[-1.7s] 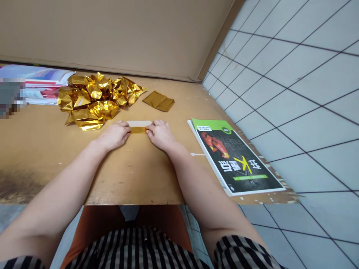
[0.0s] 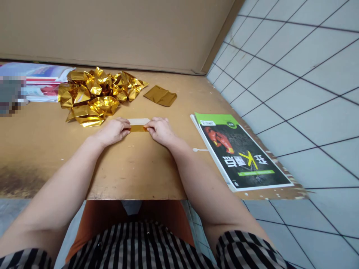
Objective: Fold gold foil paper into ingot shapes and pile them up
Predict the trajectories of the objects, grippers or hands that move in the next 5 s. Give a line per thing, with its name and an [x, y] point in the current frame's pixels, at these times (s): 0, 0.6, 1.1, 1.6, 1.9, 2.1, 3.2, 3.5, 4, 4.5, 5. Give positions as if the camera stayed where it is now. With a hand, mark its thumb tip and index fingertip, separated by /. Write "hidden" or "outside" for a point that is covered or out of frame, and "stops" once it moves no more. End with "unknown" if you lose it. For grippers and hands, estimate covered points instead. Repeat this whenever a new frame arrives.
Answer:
left hand: [129, 131]/[132, 132] [121, 130]/[124, 132] [123, 130]/[128, 131] [122, 131]/[129, 132] [123, 130]/[129, 131] [124, 129]/[130, 131] [126, 131]/[129, 131] [125, 129]/[129, 130] [127, 125]/[132, 124] [129, 126]/[130, 124] [129, 126]/[128, 124]
right hand: [148, 127]/[141, 128] [145, 127]/[139, 128] [136, 132]/[131, 130] [137, 131]/[133, 132] [137, 131]/[133, 131] [137, 132]/[133, 131] [135, 132]/[132, 133] [134, 133]/[131, 134] [137, 133]/[133, 132] [136, 135]/[131, 135] [136, 135]/[132, 138]

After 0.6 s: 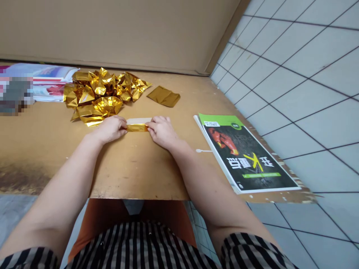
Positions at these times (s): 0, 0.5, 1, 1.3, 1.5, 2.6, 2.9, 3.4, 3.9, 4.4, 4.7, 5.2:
folded gold foil paper with pale backing: [138, 124] [139, 124] [140, 124] [140, 124] [141, 124] [143, 125] [143, 125] [145, 124] stops
left hand: [125, 130]/[127, 132] [126, 130]/[131, 131] [125, 131]/[132, 132] [127, 130]/[133, 131] [128, 129]/[134, 131] [129, 131]/[132, 131] [129, 129]/[133, 130] [131, 125]/[135, 124] [133, 126]/[134, 125] [132, 126]/[131, 124] [129, 125]/[129, 123] [134, 129]/[136, 132]
right hand: [148, 127]/[143, 128] [139, 132]/[134, 130] [140, 132]/[136, 132] [141, 132]/[137, 131] [140, 132]/[136, 132] [138, 132]/[136, 133] [138, 133]/[135, 134] [140, 133]/[136, 132] [139, 135]/[134, 135] [140, 135]/[136, 139] stops

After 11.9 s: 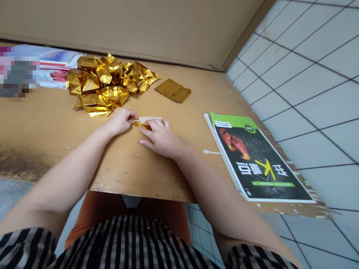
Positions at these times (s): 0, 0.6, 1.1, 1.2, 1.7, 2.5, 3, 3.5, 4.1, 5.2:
left hand: [132, 121]/[138, 121] [136, 124]/[141, 125] [137, 124]/[141, 126] [137, 124]/[141, 126] [143, 128]/[145, 128] [150, 136]/[147, 133] [150, 143]/[152, 135] [148, 145]/[155, 133] [147, 148]/[154, 134] [151, 147]/[155, 134]
right hand: [138, 141]/[134, 129] [141, 140]/[135, 129] [169, 127]/[160, 126] [167, 126]/[159, 126] [158, 129]/[153, 132] [158, 128]/[151, 125] [157, 127]/[150, 122] [158, 126]/[151, 119] [158, 126]/[152, 119] [158, 124]/[154, 116]

